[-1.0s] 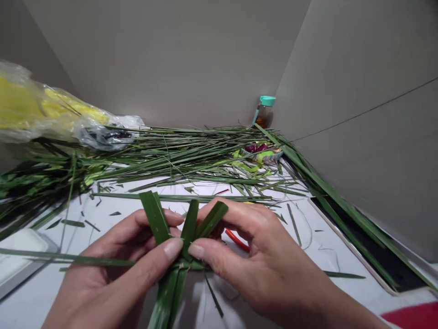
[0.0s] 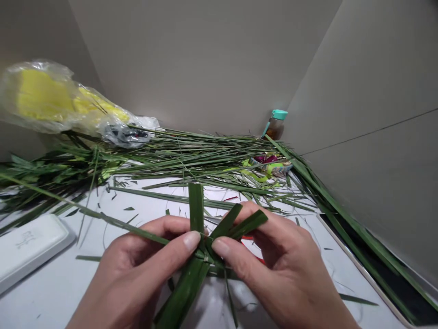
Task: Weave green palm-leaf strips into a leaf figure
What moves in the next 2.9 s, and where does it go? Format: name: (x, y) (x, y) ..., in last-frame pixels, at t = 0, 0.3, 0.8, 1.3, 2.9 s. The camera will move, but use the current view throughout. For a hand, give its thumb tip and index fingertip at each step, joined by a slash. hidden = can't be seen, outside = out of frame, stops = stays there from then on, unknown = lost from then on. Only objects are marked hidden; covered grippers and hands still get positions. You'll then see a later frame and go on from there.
left hand: (197, 233)/(187, 223) (202, 231)/(193, 232) unknown
right hand: (217, 236)/(214, 242) (217, 242)/(222, 256) (230, 243)/(230, 256) (226, 236)/(219, 249) (220, 241)/(208, 252)

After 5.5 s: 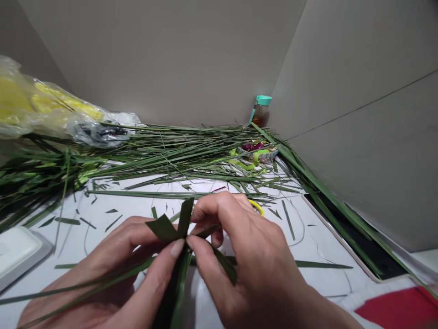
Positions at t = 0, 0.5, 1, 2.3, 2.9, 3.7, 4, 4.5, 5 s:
woven green palm-leaf figure: (185, 250) (182, 252) (183, 258) (193, 262) (197, 269) (189, 267) (185, 273) (170, 247) (177, 259)
right hand: (205, 235)/(192, 232) (201, 234)/(192, 226) (196, 231)/(205, 240) (186, 242)/(209, 243) (189, 247)/(212, 248) (193, 250)/(195, 234) (188, 257)/(184, 202) (201, 230)/(202, 222) (180, 250)/(188, 212)

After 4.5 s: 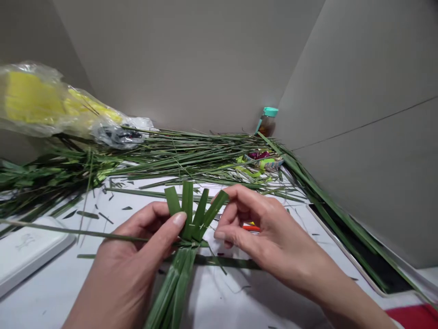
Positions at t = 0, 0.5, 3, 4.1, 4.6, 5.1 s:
woven green palm-leaf figure: (190, 240) (196, 252) (206, 260) (207, 257) (205, 253) (210, 259)
right hand: (215, 229)/(217, 221) (199, 244)/(205, 211) (217, 254)/(243, 269) (216, 255)/(225, 268) (215, 238)/(214, 242) (224, 243)/(221, 254)

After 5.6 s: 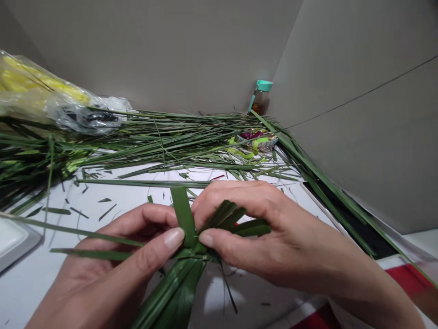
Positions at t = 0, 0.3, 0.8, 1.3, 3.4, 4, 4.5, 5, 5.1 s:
woven green palm-leaf figure: (193, 252) (194, 254) (196, 255) (198, 254) (195, 249) (175, 247) (174, 240) (150, 227) (156, 230)
left hand: (186, 229)/(177, 218) (185, 231)/(176, 224) (197, 232)/(183, 219) (190, 232)/(181, 216) (168, 198)/(166, 183) (167, 231)/(151, 218) unknown
right hand: (208, 232)/(203, 245) (209, 234)/(202, 245) (204, 235)/(200, 239) (201, 232)/(199, 240) (189, 226)/(207, 221) (195, 264)/(197, 223) (195, 224)/(205, 233) (205, 208)/(210, 224) (199, 210)/(205, 228)

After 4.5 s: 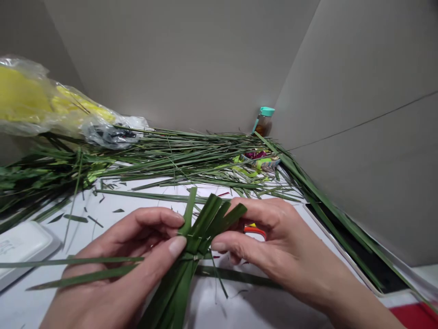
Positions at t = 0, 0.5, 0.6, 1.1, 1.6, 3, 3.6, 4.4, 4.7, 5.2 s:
woven green palm-leaf figure: (190, 253) (170, 239) (174, 243) (165, 230) (164, 224) (146, 208) (190, 256) (217, 287) (219, 291) (224, 298)
thin pale leaf-fibre tying strand: hidden hidden hidden hidden hidden hidden (230, 293) (239, 299) (241, 299) (245, 304)
right hand: (207, 239)/(216, 249) (216, 225)/(221, 240) (211, 227)/(216, 244) (219, 219)/(224, 235) (210, 225)/(213, 237) (212, 227)/(217, 235) (215, 203)/(217, 215) (211, 214)/(221, 219) (212, 209)/(221, 213) (217, 199)/(223, 201)

